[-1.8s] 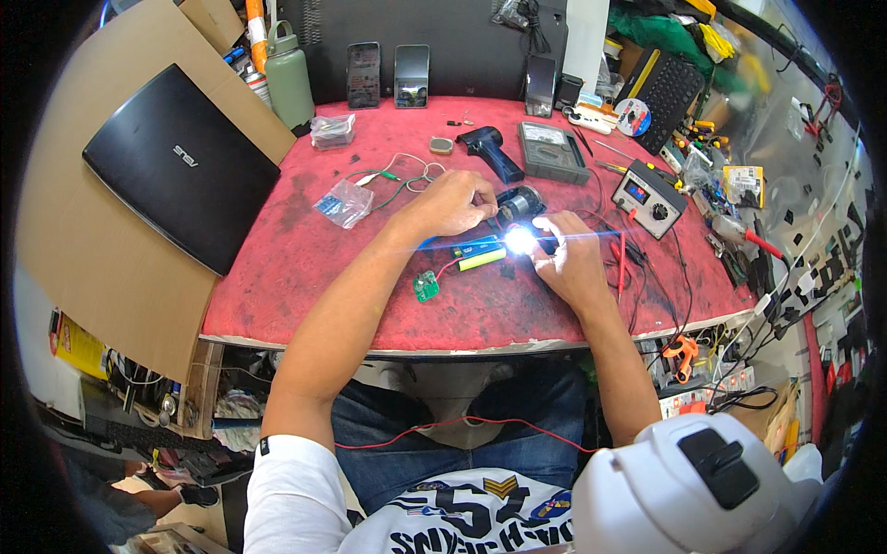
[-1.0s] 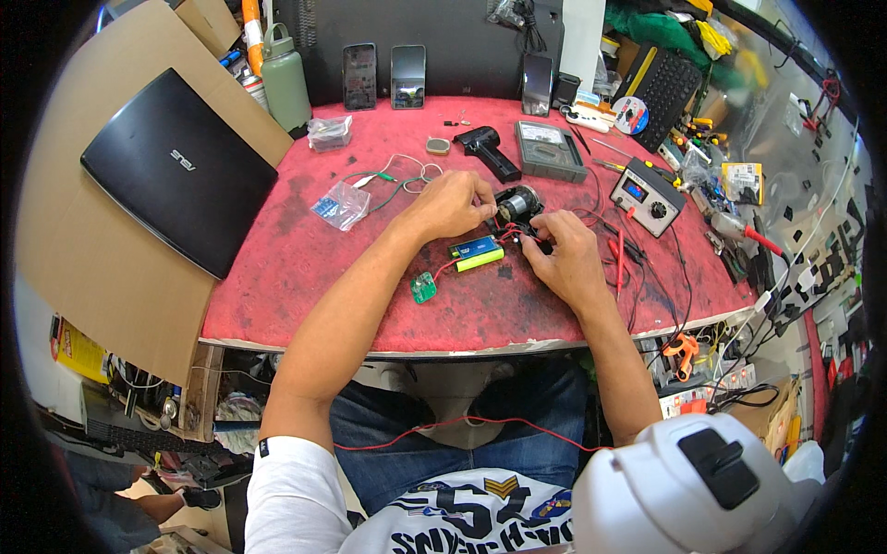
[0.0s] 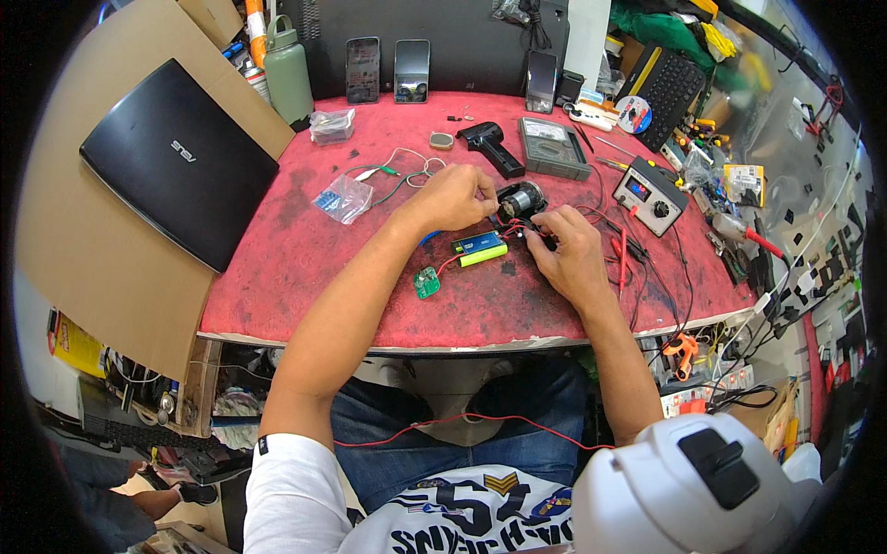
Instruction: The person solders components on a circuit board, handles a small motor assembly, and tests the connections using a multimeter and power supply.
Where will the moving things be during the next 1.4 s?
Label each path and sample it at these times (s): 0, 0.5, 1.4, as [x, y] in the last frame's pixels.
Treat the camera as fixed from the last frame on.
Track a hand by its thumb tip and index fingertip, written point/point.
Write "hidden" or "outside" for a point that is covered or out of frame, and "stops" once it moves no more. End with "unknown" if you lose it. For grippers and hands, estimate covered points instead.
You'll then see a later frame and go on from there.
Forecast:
left hand: [490, 207]/[487, 202] [488, 208]/[489, 202] [472, 206]/[467, 205]
right hand: [532, 235]/[538, 223] [533, 237]/[538, 223] [531, 220]/[529, 196]

